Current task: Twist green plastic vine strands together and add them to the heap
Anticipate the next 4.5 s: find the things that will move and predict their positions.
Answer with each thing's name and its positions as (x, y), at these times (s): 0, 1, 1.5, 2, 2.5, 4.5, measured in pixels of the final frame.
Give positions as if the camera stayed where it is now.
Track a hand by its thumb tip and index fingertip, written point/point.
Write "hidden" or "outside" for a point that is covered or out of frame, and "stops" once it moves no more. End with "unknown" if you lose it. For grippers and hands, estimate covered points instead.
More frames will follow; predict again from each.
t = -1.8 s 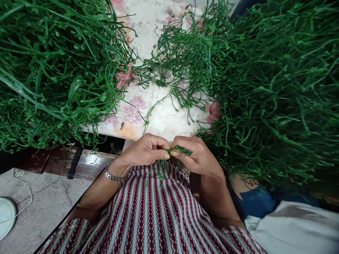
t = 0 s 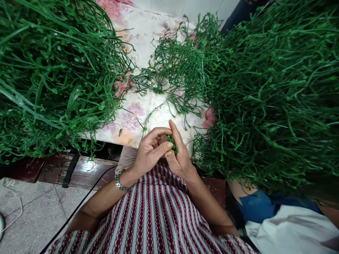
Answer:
left hand: (172, 143)/(169, 134) (174, 140)/(172, 140) (172, 141)/(171, 141) (172, 145)/(170, 142) (170, 144)/(170, 143) (174, 165)/(183, 166)
right hand: (169, 152)/(171, 121) (179, 139)/(167, 123) (184, 136)/(166, 128) (186, 139)/(168, 130) (178, 141)/(168, 136) (302, 111)/outside

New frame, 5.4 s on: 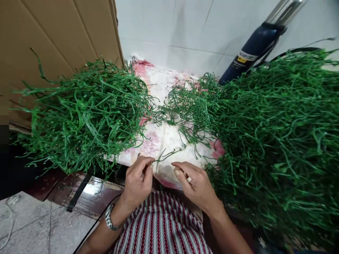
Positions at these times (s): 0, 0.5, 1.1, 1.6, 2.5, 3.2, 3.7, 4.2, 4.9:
loose tangle of green vine strands: (185, 109) (185, 109) (183, 106) (181, 104) (175, 127) (174, 131) (190, 130) (190, 132) (191, 135)
branching green plastic vine sprig: hidden hidden hidden hidden hidden hidden (237, 150) (208, 178) (186, 171)
left hand: (151, 165)/(157, 162) (152, 158)/(157, 156) (165, 166)/(172, 170) (173, 161)/(177, 165) (163, 152)/(163, 143) (161, 156)/(163, 150) (171, 124)/(175, 123) unknown

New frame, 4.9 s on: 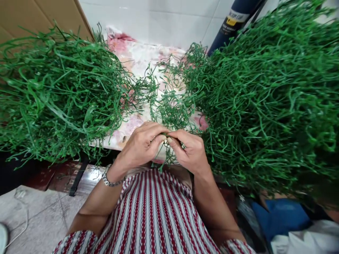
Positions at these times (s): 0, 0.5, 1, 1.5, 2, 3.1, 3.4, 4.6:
loose tangle of green vine strands: (169, 106) (169, 106) (169, 106) (168, 106) (162, 109) stops
branching green plastic vine sprig: (165, 144) (149, 143) (158, 146) (152, 149) (151, 153) (156, 158) (156, 159) (159, 169)
left hand: (164, 136)/(169, 135) (132, 143)/(133, 141) (150, 153)/(156, 146) (144, 149)/(148, 152) (144, 153)/(150, 152) (152, 154)/(155, 157) (151, 154)/(154, 157) (156, 165)/(156, 172)
right hand: (170, 139)/(165, 137) (172, 146)/(169, 135) (167, 148)/(161, 137) (171, 132)/(173, 118) (172, 136)/(168, 125) (157, 160)/(158, 156) (159, 160)/(157, 154) (166, 155)/(163, 160)

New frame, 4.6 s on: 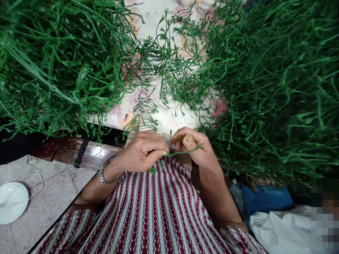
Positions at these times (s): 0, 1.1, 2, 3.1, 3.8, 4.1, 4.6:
branching green plastic vine sprig: (168, 153) (164, 148) (173, 143) (173, 149) (169, 156) (168, 165) (167, 150)
left hand: (166, 149)/(165, 156) (173, 135)/(173, 135) (163, 139)/(167, 139) (172, 147)/(175, 147) (173, 151)/(168, 158) (172, 159)/(168, 164) (166, 142)/(163, 148)
right hand: (179, 139)/(173, 144) (169, 143)/(173, 148) (177, 134)/(179, 141) (172, 147)/(177, 146) (171, 156)/(177, 159) (181, 161)/(177, 166) (181, 146)/(177, 152)

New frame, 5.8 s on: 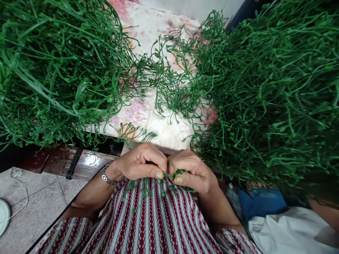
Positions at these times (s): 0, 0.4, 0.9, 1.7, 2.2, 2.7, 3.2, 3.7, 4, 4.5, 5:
branching green plastic vine sprig: (166, 179) (163, 148) (164, 149) (161, 154) (167, 146) (161, 141) (164, 143) (164, 146) (164, 155) (163, 167) (163, 154)
left hand: (162, 173)/(154, 179) (165, 136)/(163, 142) (166, 138)/(165, 136) (159, 128)/(156, 133) (163, 125)/(157, 129) (169, 119)/(163, 124) (164, 138)/(162, 134) (162, 144)/(155, 149) (165, 154)/(157, 160) (162, 167)/(156, 171) (166, 151)/(161, 158)
right hand: (180, 180)/(181, 183) (198, 147)/(192, 150) (163, 142)/(163, 141) (171, 148)/(167, 150) (204, 135)/(199, 138) (180, 139)/(177, 131) (167, 138)/(166, 135) (165, 146)/(166, 146) (167, 155)/(170, 157) (166, 166)/(170, 168) (168, 151)/(172, 156)

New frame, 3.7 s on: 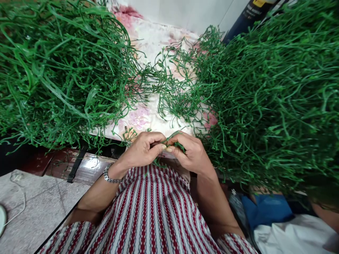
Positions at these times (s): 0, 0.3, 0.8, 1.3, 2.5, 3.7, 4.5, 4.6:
branching green plastic vine sprig: (167, 147) (167, 157) (166, 168) (166, 155) (163, 142) (167, 141) (161, 137) (162, 138)
left hand: (165, 146)/(158, 151) (169, 155)/(161, 161) (166, 168)/(160, 172) (169, 153)/(165, 159) (165, 131)/(159, 138) (162, 128)/(163, 132) (161, 125)/(159, 128) (163, 126)/(161, 128)
right hand: (168, 148)/(169, 148) (171, 156)/(173, 158) (169, 166)/(173, 169) (171, 152)/(175, 158) (163, 137)/(166, 137) (181, 134)/(178, 135) (162, 135)/(162, 131) (163, 135)/(163, 138)

